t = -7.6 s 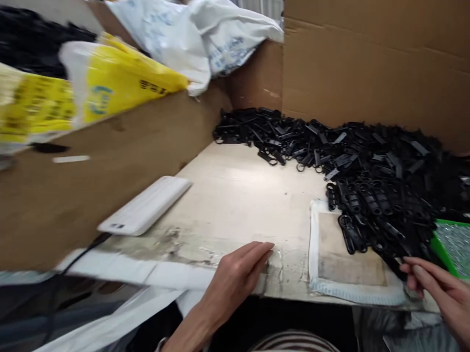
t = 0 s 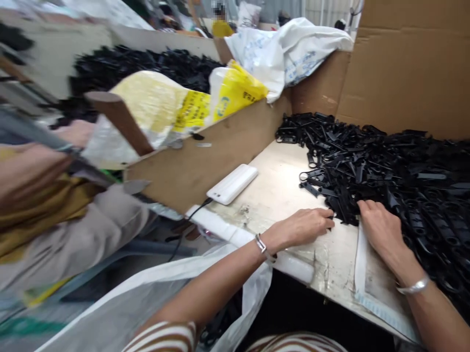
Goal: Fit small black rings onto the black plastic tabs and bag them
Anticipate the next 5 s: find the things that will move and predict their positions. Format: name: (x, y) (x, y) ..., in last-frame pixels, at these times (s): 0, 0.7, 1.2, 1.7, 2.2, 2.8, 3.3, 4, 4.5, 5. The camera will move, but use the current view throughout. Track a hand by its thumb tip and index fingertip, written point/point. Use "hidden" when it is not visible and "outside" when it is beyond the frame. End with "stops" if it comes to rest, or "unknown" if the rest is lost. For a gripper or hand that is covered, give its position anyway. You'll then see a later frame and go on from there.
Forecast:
black plastic tab with ring end: hidden hidden hidden (405, 208) (385, 246) (382, 246) (383, 253) (393, 262) (368, 244) (360, 248)
small black plastic insert strip: hidden (374, 258) (364, 273) (367, 284) (407, 262) (384, 235) (384, 242) hidden hidden hidden
right hand: (367, 211)/(359, 211) (391, 277)/(380, 270) (382, 287)/(370, 279) (376, 294)/(369, 290) (406, 275)/(407, 262) (379, 247)/(381, 236) (380, 251)/(379, 245) (396, 251)/(380, 246) (383, 256)/(373, 251) (358, 255)/(356, 238)

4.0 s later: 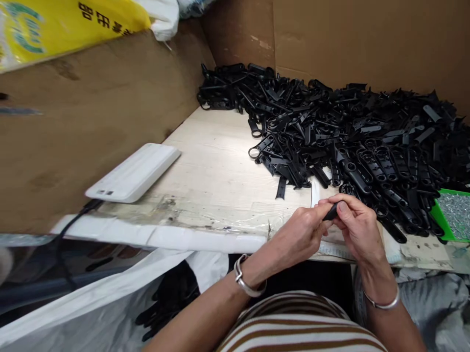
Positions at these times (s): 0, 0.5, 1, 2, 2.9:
black plastic tab with ring end: (330, 212) (310, 202) (302, 207) hidden (213, 197)
small black plastic insert strip: hidden hidden hidden (318, 180) (359, 224)
left hand: (329, 223)/(342, 218) (322, 204)/(318, 198) (312, 213)/(312, 209) (234, 180)/(233, 176) (330, 185)/(335, 190)
right hand: (337, 202)/(327, 201) (329, 209)/(324, 208) (306, 215)/(305, 200) (332, 183)/(327, 182) (370, 217)/(371, 209)

